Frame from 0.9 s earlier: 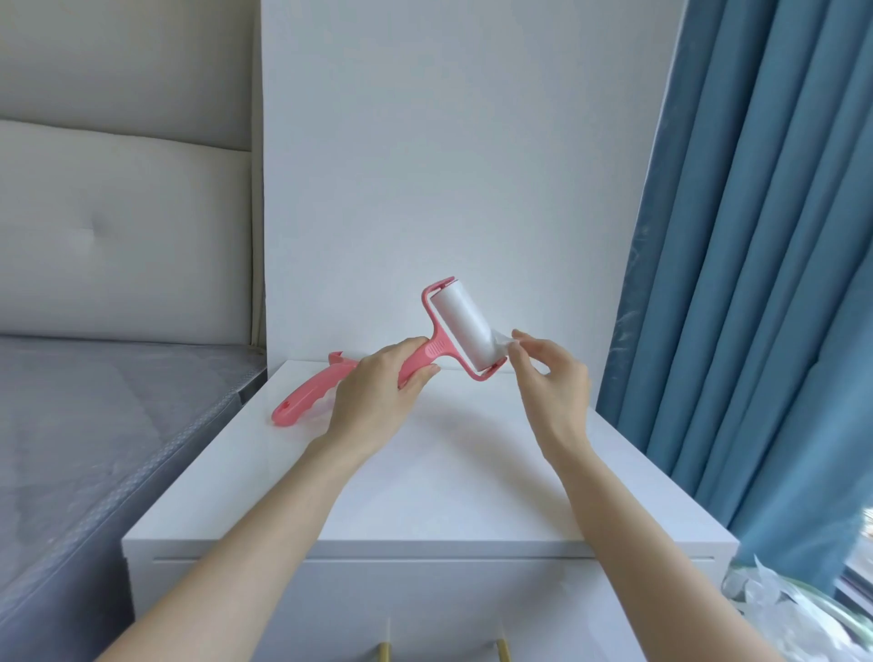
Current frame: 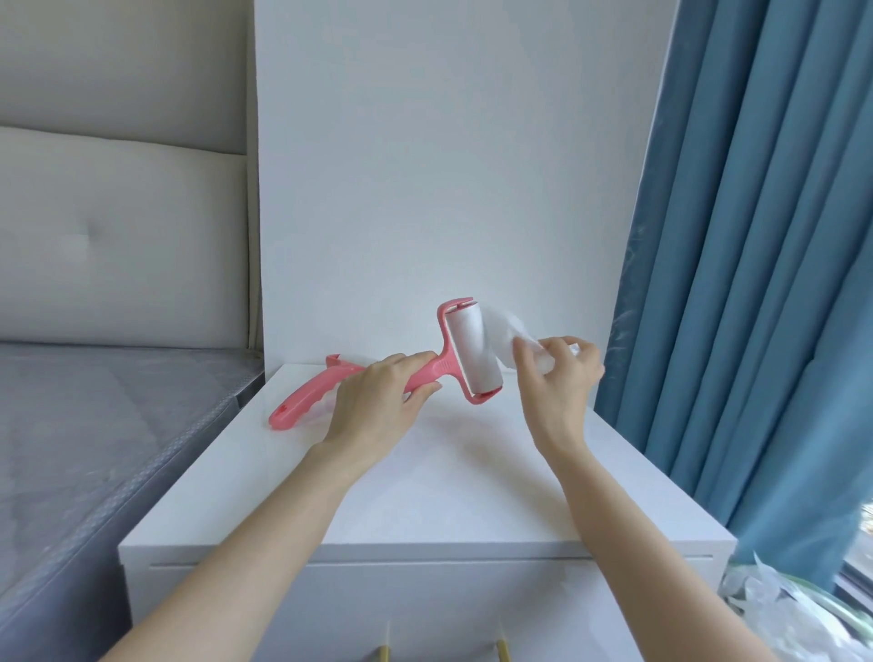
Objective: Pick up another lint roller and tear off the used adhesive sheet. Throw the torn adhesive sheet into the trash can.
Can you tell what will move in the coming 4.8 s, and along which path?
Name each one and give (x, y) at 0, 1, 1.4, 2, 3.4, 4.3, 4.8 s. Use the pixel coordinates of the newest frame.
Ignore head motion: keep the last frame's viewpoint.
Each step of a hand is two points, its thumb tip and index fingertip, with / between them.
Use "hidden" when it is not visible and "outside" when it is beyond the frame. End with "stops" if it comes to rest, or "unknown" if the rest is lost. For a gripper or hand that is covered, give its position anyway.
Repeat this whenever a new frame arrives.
pink lint roller: (447, 362) (424, 386) (432, 394) stops
white adhesive sheet: (514, 340) (524, 348) (480, 372) (457, 366) (821, 482) (756, 634) hidden
left hand: (439, 376)/(439, 360) (423, 384)/(420, 367) (457, 386)/(445, 353) (437, 377)/(436, 402) (721, 486)/(725, 484) (748, 500)/(744, 516) (749, 498)/(740, 519)
right hand: (520, 343)/(519, 355) (546, 353)/(521, 334) (496, 385)/(488, 375) (488, 359)/(497, 358) (868, 493)/outside (804, 655)/(758, 621) (818, 624)/(806, 619)

